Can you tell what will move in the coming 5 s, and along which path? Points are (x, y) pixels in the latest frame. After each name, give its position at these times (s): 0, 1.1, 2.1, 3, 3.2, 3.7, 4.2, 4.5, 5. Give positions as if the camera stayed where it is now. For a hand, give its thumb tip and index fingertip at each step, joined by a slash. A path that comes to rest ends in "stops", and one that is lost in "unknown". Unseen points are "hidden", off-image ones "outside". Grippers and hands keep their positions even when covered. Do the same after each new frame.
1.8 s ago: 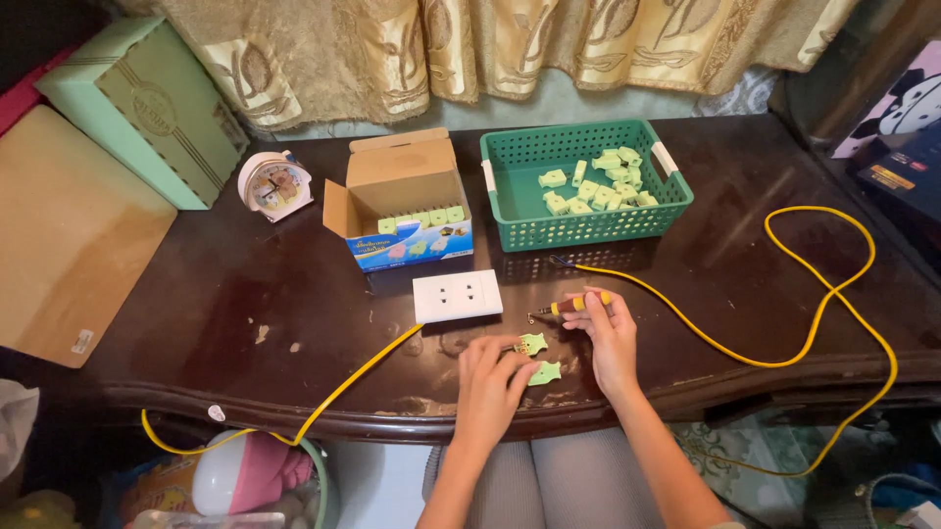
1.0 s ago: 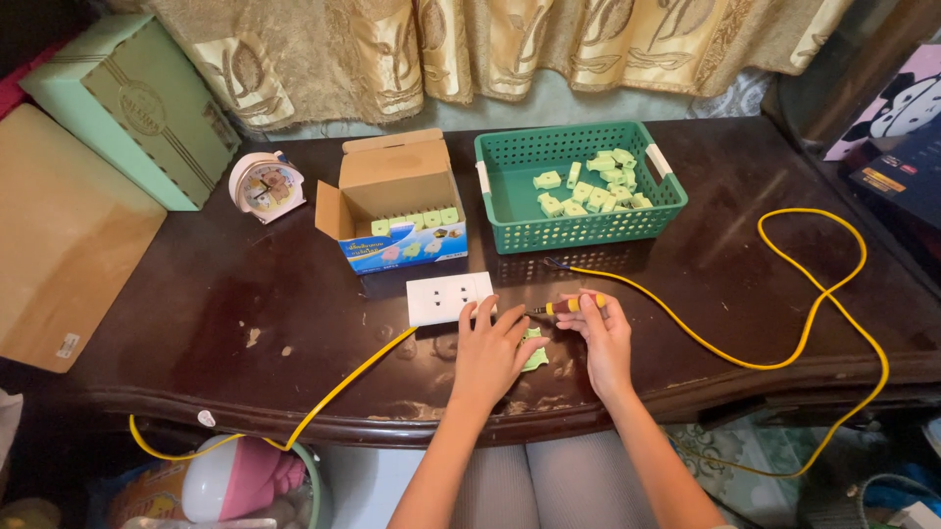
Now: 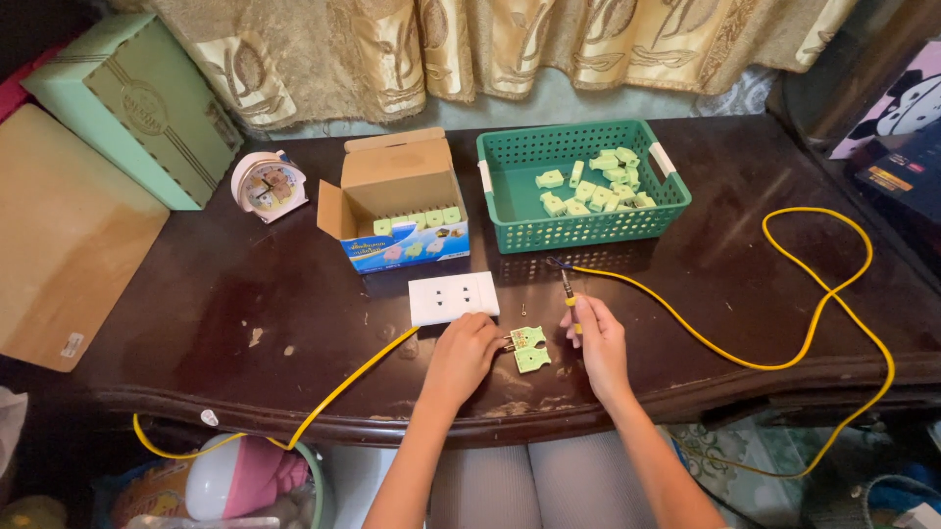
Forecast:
red and yellow screwdriver: (570, 303) (545, 323) stops
small metal plug prong: (507, 338) (508, 306) (511, 310) stops
left hand: (506, 342)/(498, 342) (505, 315)/(500, 309) (513, 321)/(508, 310) (513, 322)/(509, 312) (512, 321)/(509, 310) (509, 323)/(507, 309) (509, 323)/(508, 313) stops
right hand: (583, 300)/(568, 298) (536, 333)/(538, 314) (537, 327)/(538, 319) (537, 322)/(539, 311) (537, 326)/(539, 313) stops

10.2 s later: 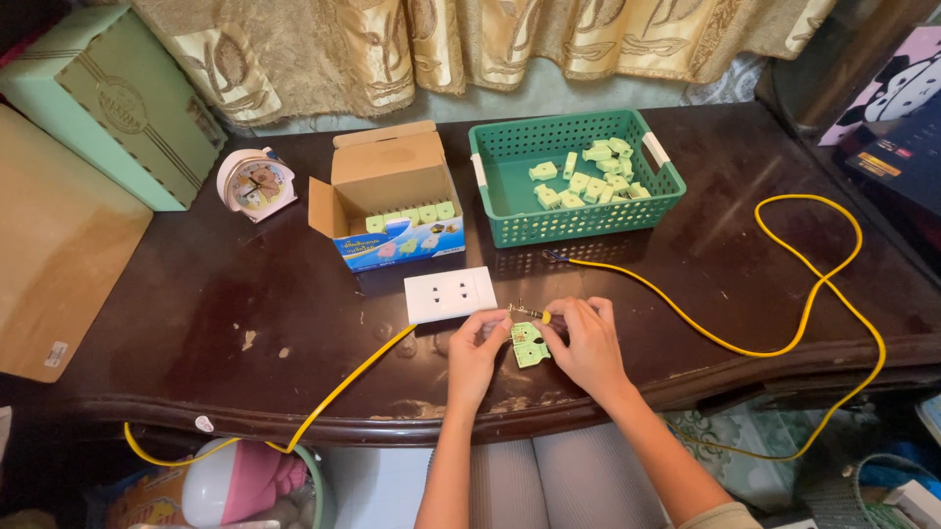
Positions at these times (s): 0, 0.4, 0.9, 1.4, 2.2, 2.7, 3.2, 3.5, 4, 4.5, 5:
small metal plug prong: (510, 309) (511, 309) (510, 309) (510, 309) (510, 309) (492, 326) (492, 323) (492, 323) hidden hidden hidden
small metal plug prong: hidden hidden hidden hidden hidden (505, 341) (505, 341) (506, 339) (504, 310) stops
left hand: (511, 322)/(510, 311) (511, 322)/(509, 310) (512, 323)/(511, 311) (511, 322)/(509, 311) (511, 324)/(509, 312) (486, 331)/(486, 324) (491, 335)/(487, 331) (505, 340)/(498, 342) (495, 318)/(499, 322) (505, 314)/(502, 302) (506, 318)/(502, 306)

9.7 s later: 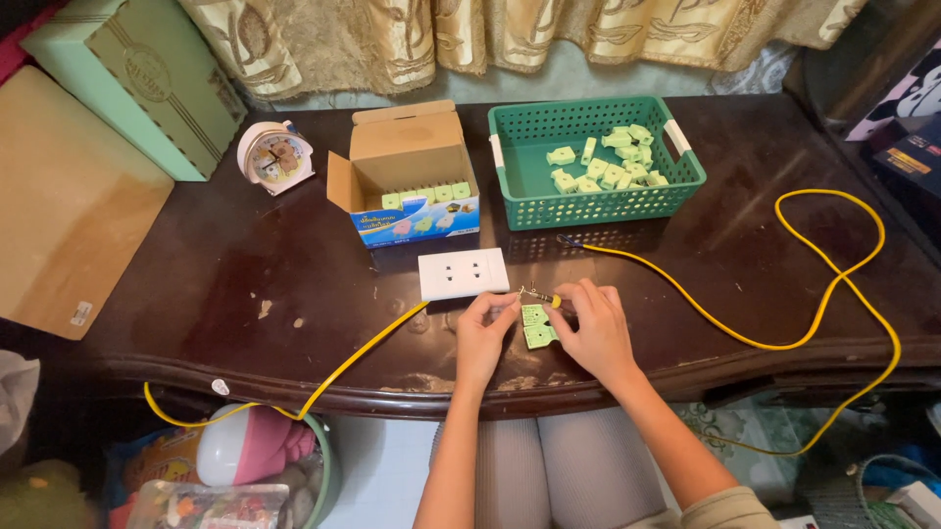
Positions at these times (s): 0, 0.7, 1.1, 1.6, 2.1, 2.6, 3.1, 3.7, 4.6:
red and yellow screwdriver: (556, 301) (556, 297) (555, 304) (555, 297) (556, 302) (556, 297) (558, 300) (609, 262) (663, 252)
right hand: (548, 309)/(556, 294) (546, 305)/(557, 294) (550, 308)/(554, 296) (548, 305)/(557, 294) (551, 308)/(557, 299) (548, 304)/(556, 293) (544, 308)/(560, 295) (609, 268)/(616, 261) (617, 252)/(627, 246)

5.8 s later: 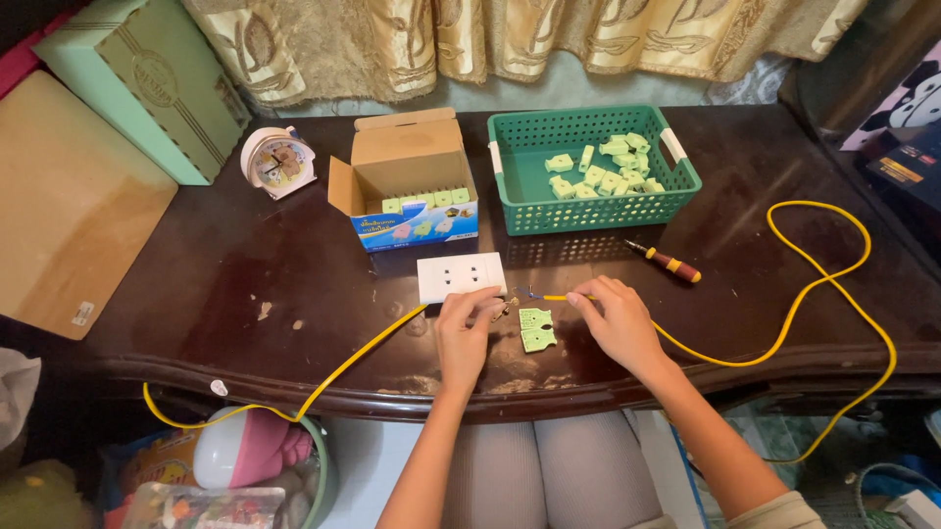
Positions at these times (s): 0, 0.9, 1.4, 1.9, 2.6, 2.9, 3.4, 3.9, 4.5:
left hand: (503, 305)/(500, 289) (493, 314)/(486, 317) (502, 313)/(497, 310) (500, 310)/(504, 302) (507, 313)/(516, 312) (505, 316)/(515, 317) (509, 324)/(510, 327) (512, 327)/(511, 329) (525, 347)/(528, 339)
right hand: (570, 300)/(575, 301) (569, 310)/(573, 305) (565, 311)/(571, 308) (567, 313)/(570, 311) (577, 317)/(583, 316) (576, 318)/(582, 317) (573, 317)/(580, 318) stops

